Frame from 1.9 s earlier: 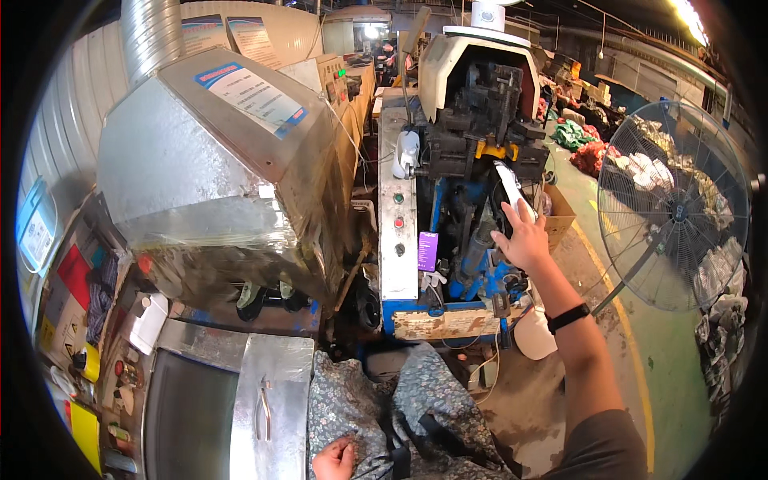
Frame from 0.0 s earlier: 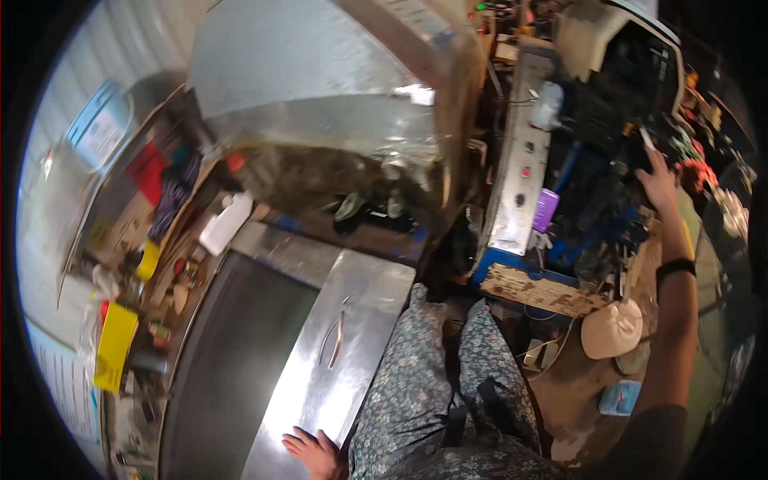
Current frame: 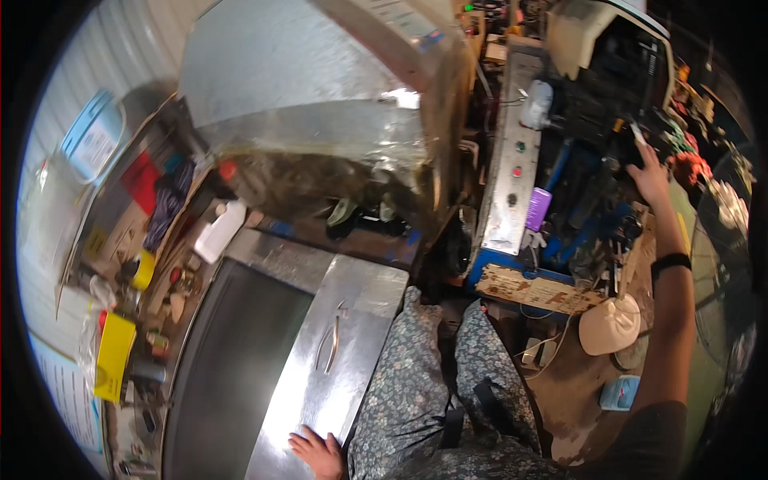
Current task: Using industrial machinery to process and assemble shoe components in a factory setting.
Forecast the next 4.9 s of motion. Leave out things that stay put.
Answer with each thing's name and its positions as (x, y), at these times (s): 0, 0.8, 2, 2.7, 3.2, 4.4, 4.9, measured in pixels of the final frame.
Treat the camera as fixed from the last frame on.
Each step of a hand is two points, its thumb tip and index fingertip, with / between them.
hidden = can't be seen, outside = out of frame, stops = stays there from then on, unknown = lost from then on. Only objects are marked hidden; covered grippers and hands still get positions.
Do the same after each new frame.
black shoe on a last with white insole: (638, 143) (630, 138) (638, 173) (416, 362) (493, 412) (382, 229) (382, 229)
left hand: (328, 438)/(302, 431) (403, 423)/(382, 393) (405, 421)/(382, 391) (344, 321)/(384, 306) (490, 419)/(494, 393) (355, 358)/(339, 342) (321, 410)/(308, 393)
right hand: (634, 170)/(639, 143) (633, 157)/(638, 133) (631, 215)/(648, 177) (443, 423)/(446, 387) (503, 414)/(479, 385) (385, 410)/(373, 405) (385, 409)/(373, 403)

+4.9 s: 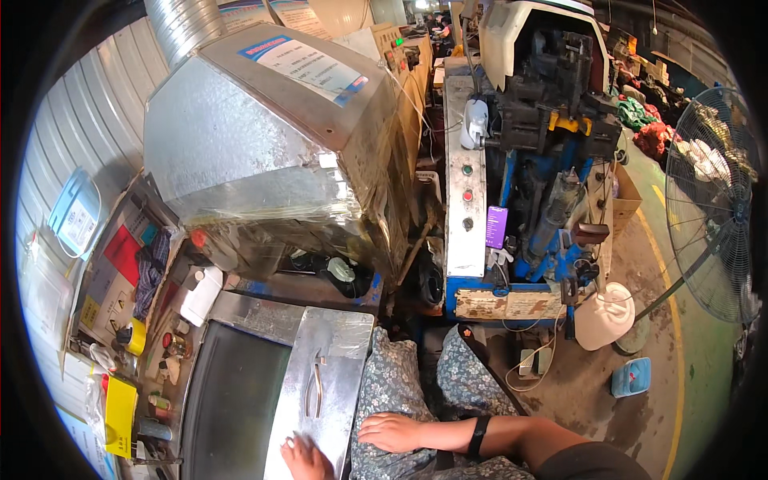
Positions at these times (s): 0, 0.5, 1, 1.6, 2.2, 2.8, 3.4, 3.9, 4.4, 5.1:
black shoe on a last with white insole: hidden hidden hidden hidden (381, 438) (409, 447) (410, 429) (409, 430) (406, 425) (377, 417)
left hand: (319, 452)/(303, 438) outside outside outside (356, 457)/(353, 430) (372, 388)/(396, 394) (381, 392)/(377, 380) (383, 398)/(371, 384) (388, 395)/(377, 379) (363, 421)/(351, 411)
right hand: (375, 444)/(362, 440) (375, 443)/(362, 440) (371, 442)/(359, 438) (371, 441)/(360, 437) (360, 399)/(355, 365) (398, 438)/(391, 411) (387, 401)/(382, 379) (414, 393)/(408, 406) (403, 417)/(406, 402) (382, 419)/(390, 391)

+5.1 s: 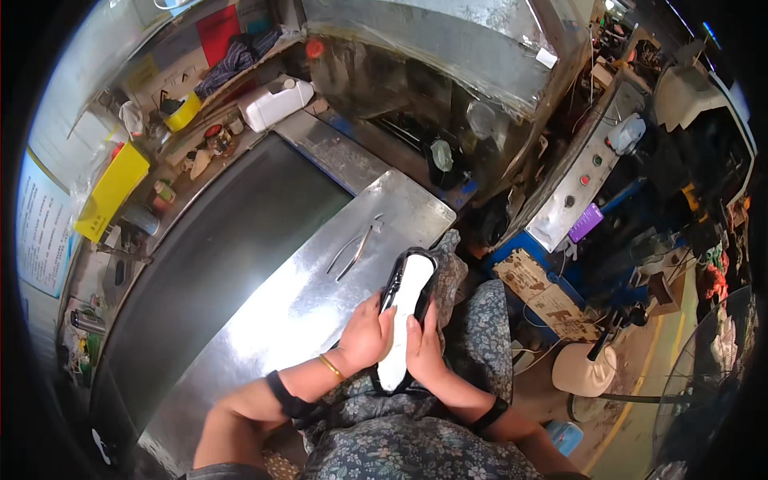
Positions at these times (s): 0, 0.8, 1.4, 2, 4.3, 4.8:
black shoe on a last with white insole: (404, 316) (394, 326) (456, 298) (699, 249) hidden hidden
left hand: (391, 312)/(381, 294) (396, 254)/(403, 270) (353, 293)/(360, 279) (414, 350)/(417, 342) unknown
right hand: (410, 320)/(430, 297) (414, 249)/(419, 254) (452, 345)/(455, 297) (675, 264)/(691, 248) unknown

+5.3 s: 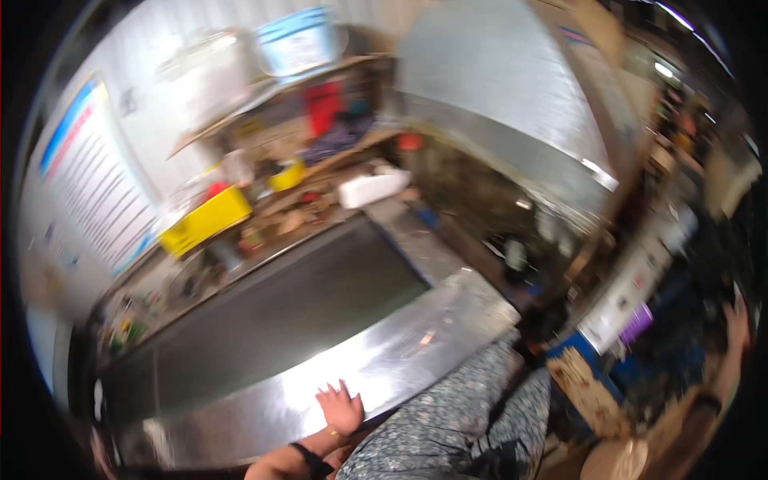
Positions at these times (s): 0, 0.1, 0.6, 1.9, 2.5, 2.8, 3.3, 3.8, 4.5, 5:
black shoe on a last with white insole: (736, 301) (732, 306) (730, 303) (460, 408) (478, 300) (472, 239) stops
left hand: (359, 398)/(338, 382) (356, 397)/(335, 382) (351, 392)/(333, 376) (464, 381)/(468, 385) (388, 370)/(381, 350) (388, 370)/(382, 350) (380, 375)/(375, 357) (287, 416)/(261, 410) (471, 423)/(465, 414) (397, 436)/(387, 435)
right hand: (730, 306)/(738, 290) (729, 309)/(740, 295) (724, 313)/(739, 300) (508, 435)/(517, 395) (498, 309)/(494, 298) (444, 334)/(450, 318) (438, 404)/(436, 398) stops

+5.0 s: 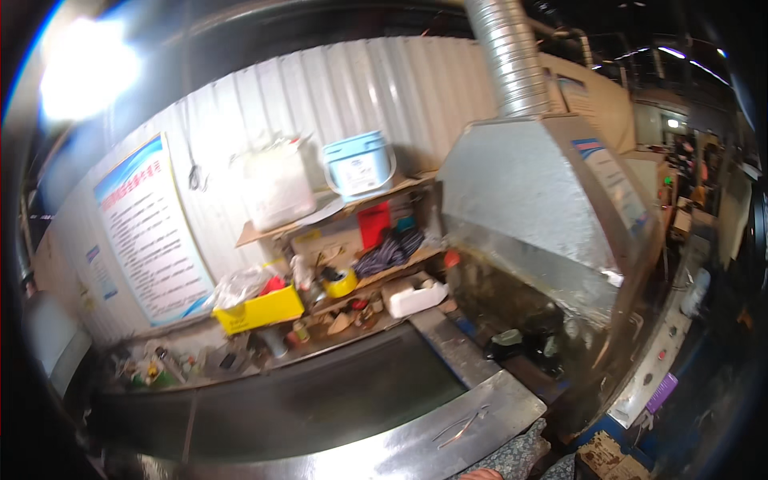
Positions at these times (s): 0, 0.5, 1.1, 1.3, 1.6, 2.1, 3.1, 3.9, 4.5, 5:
left hand: outside outside outside outside outside outside outside/(472, 471) outside/(442, 477) outside outside

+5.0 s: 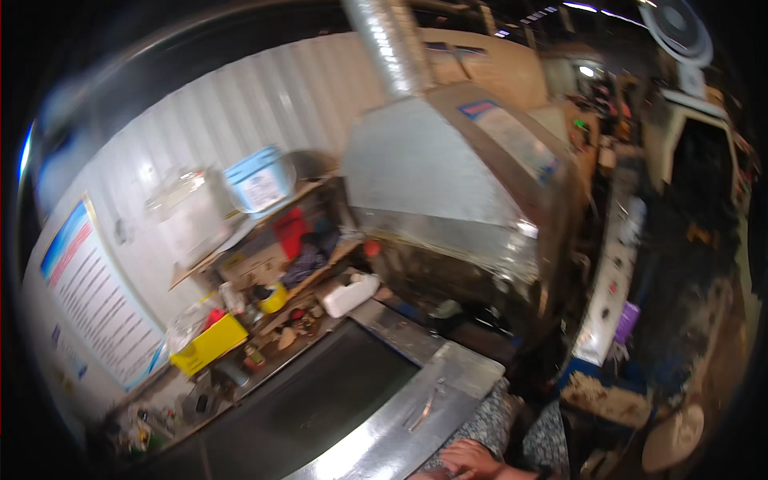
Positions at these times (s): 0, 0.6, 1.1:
left hand: outside/(478, 471) outside outside/(436, 468)
right hand: (452, 470)/(443, 457) (429, 463)/(431, 461) (428, 465)/(429, 464)

